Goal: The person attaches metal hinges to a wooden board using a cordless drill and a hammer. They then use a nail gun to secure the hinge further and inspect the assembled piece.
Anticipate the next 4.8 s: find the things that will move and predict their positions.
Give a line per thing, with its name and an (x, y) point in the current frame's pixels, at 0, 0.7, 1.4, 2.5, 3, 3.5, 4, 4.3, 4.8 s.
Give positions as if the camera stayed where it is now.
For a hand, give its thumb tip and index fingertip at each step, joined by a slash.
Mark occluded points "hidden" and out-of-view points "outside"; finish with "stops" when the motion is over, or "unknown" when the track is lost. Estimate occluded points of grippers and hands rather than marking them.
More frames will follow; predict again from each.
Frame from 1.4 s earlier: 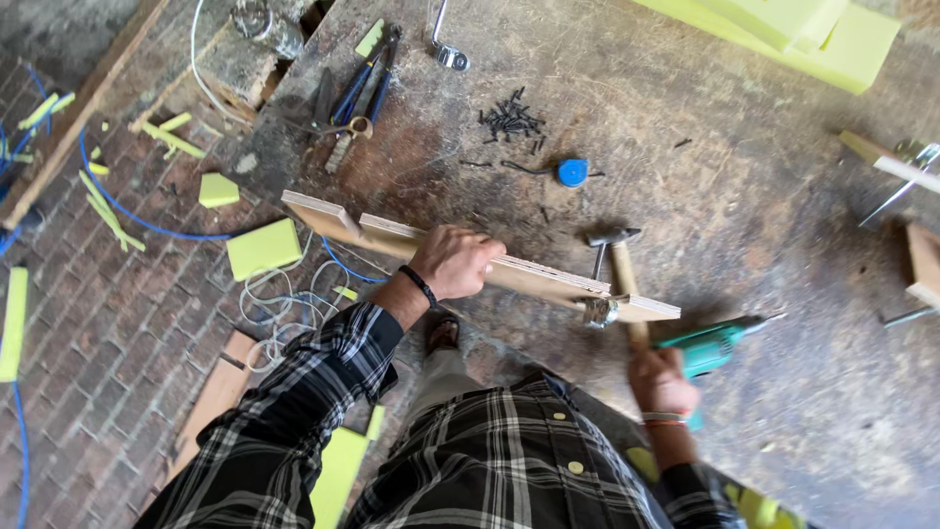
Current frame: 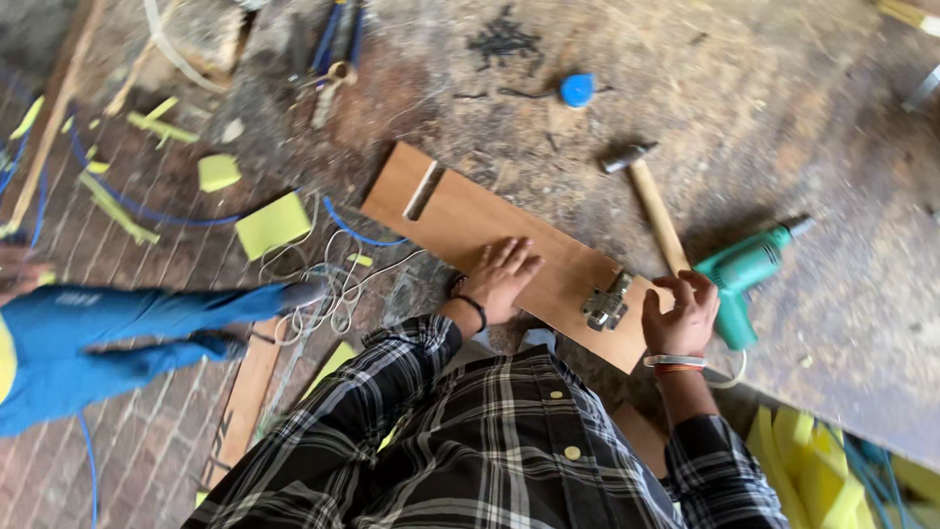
left hand: (515, 296)/(538, 254) (442, 265)/(448, 262) (455, 258)/(456, 236) (296, 97)/(230, 41) (416, 181)/(403, 147) (344, 154)/(312, 124) (350, 167)/(375, 164) (355, 173)/(379, 169) (359, 164)/(389, 162)
right hand: (652, 291)/(659, 284) (603, 266)/(604, 255) (687, 249)/(697, 219) (639, 238)/(645, 219) (646, 256)/(652, 239) (629, 249)/(632, 233) (609, 239)/(610, 223) (610, 251)/(611, 237) (608, 245)/(609, 231)

